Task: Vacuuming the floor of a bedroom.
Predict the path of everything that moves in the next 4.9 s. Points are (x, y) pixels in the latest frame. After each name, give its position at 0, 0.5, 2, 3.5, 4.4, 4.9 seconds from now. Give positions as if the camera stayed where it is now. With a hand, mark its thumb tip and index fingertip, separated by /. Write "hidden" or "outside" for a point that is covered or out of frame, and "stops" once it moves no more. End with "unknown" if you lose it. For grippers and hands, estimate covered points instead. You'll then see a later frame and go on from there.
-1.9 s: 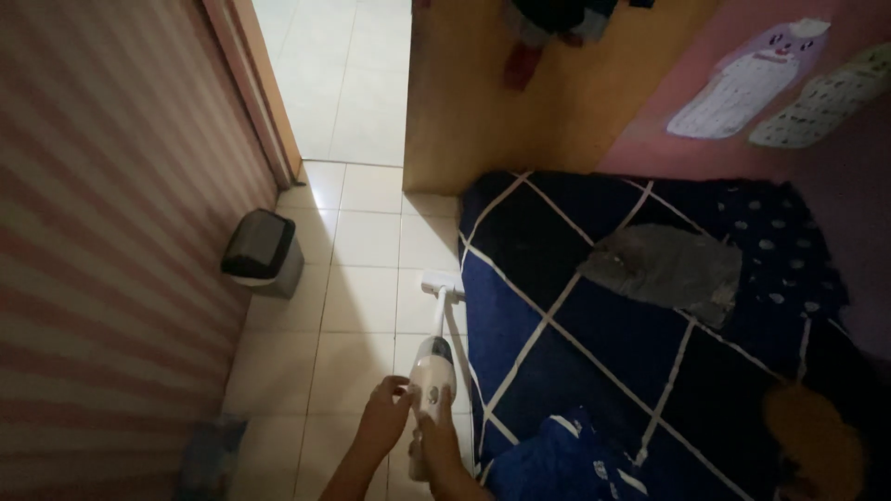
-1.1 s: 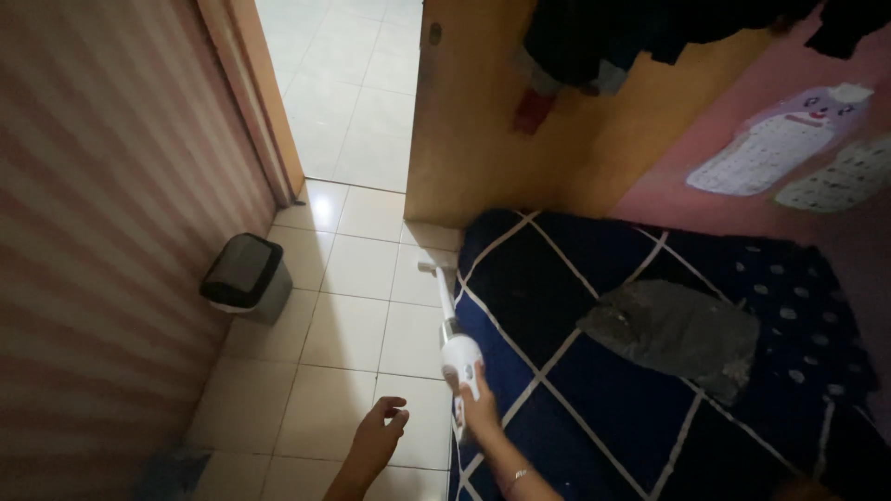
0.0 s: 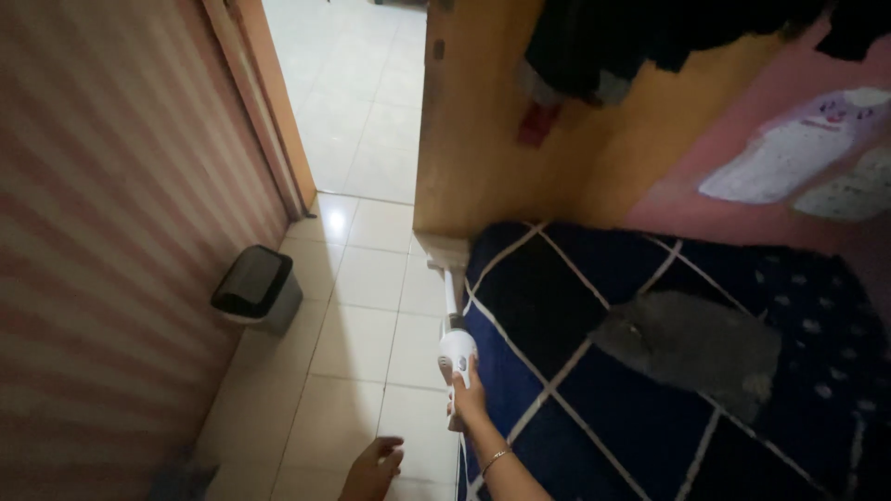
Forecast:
white stick vacuum cleaner: (454, 326) (439, 434) outside (420, 373) (379, 393) (296, 456)
left hand: (402, 450)/(401, 444) outside outside (424, 403)/(424, 402) (396, 411)/(395, 407) (347, 453)/(344, 450)
right hand: (454, 372)/(472, 352) outside/(469, 471) outside (513, 365)/(483, 335) (467, 392)/(444, 355) (376, 485)/(355, 442)

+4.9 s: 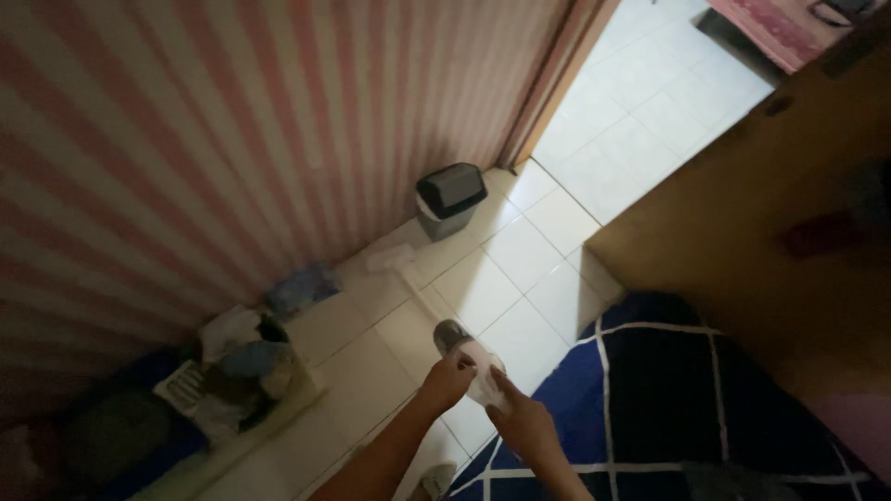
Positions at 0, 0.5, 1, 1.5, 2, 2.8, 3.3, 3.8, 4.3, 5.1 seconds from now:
white stick vacuum cleaner: (452, 338) (474, 364) (512, 379) (479, 363) (526, 380) (475, 388) (406, 432) (357, 416) outside outside
left hand: (477, 368)/(472, 363) (475, 380)/(470, 374) (493, 382)/(487, 376) (499, 374)/(491, 366) (508, 372)/(500, 370) (473, 371)/(448, 359) (426, 387)/(402, 369) (363, 395)/(353, 380) (368, 437)/(367, 416) outside
right hand: (490, 411)/(495, 368) (554, 443)/(536, 384) (626, 433)/(586, 382) (587, 422)/(544, 367) (650, 408)/(599, 372) (581, 428)/(530, 380) outside/(460, 451) outside/(409, 440) outside outside

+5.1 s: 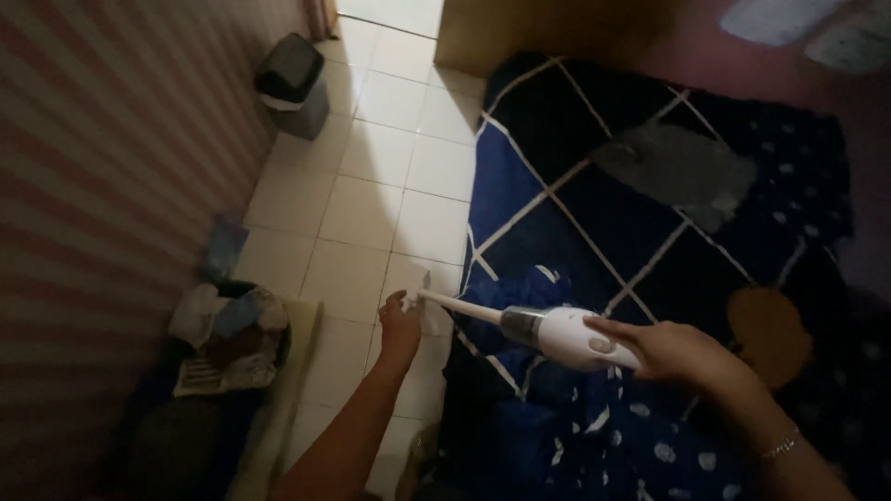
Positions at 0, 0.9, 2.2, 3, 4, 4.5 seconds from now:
white stick vacuum cleaner: (523, 326) (377, 396) (361, 446) (415, 328) (461, 213) (470, 141)
left hand: (415, 305)/(401, 295) (335, 428)/(336, 400) (373, 465)/(370, 436) (412, 388)/(402, 389) (465, 235)/(450, 247) (476, 176)/(468, 184)
right hand: (633, 377)/(586, 326) (359, 485)/(410, 434) outside (443, 424)/(447, 400) (467, 277)/(468, 264) (475, 183)/(469, 180)

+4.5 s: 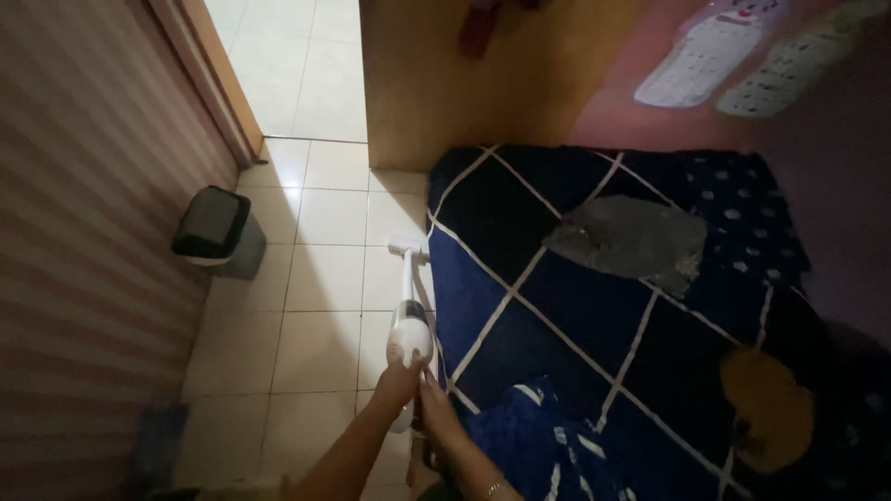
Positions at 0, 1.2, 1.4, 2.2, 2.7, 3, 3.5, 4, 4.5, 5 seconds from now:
white stick vacuum cleaner: (409, 313) (431, 210) (432, 217) (437, 352) (442, 335) (432, 272) (425, 229) (384, 181) (321, 122) (305, 112)
left hand: (423, 361)/(417, 360) (429, 241)/(431, 250) (426, 247)/(437, 256) (451, 392)/(464, 410) (488, 378)/(500, 373) (472, 309)/(486, 307) (430, 260)/(440, 265) (388, 214)/(395, 221) (309, 169)/(319, 175) (284, 160)/(296, 164)
right hand: (422, 378)/(416, 367) (437, 241)/(427, 249) (431, 261)/(435, 265) (460, 423)/(466, 409) (477, 391)/(486, 381) (471, 319)/(472, 307) (456, 243)/(458, 269) (409, 204)/(425, 205) (342, 149)/(352, 133) (329, 138)/(339, 125)

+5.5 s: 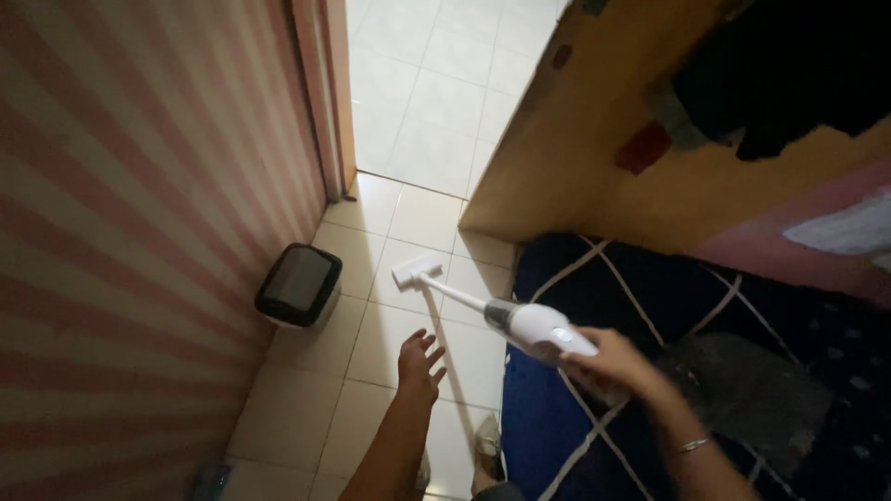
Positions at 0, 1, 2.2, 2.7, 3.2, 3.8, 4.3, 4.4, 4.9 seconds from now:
white stick vacuum cleaner: (501, 316) (584, 318) (586, 488) outside outside outside outside outside outside
left hand: (423, 335)/(425, 326) (483, 342)/(481, 323) (588, 468)/(578, 465) (677, 500)/outside outside outside outside outside outside
right hand: (564, 354)/(569, 328) (676, 262)/(677, 247) outside outside unknown

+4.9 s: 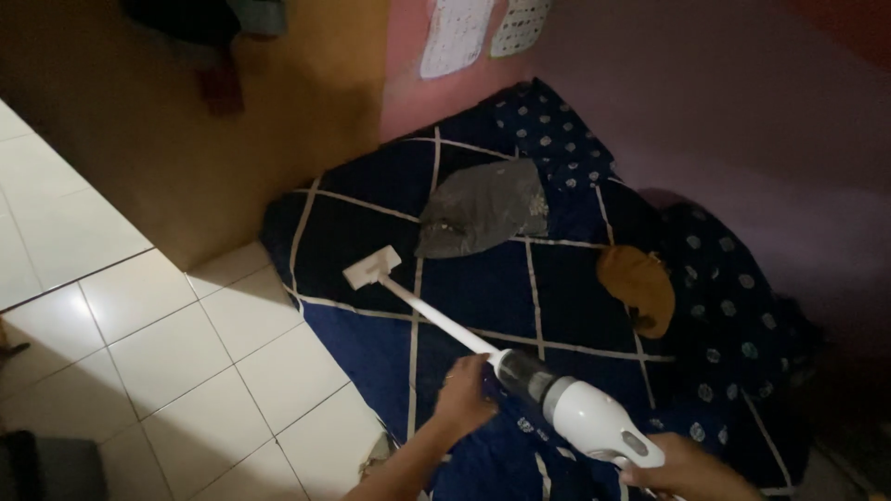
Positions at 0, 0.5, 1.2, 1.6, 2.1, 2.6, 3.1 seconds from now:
white stick vacuum cleaner: (526, 379) (464, 338) (393, 204) (430, 251) (515, 308) (574, 356) (626, 408)
left hand: (490, 402)/(486, 354) (466, 360)/(451, 348) (472, 284)/(419, 249) (490, 299)/(466, 243) (576, 348)/(552, 289) (583, 385)/(569, 321) (633, 449)/(629, 379)
right hand: (623, 465)/(632, 466) (525, 438)/(528, 435) (470, 236)/(471, 223) (503, 301)/(507, 259) (618, 359)/(608, 311) (707, 418)/(686, 362) (795, 477)/(768, 423)

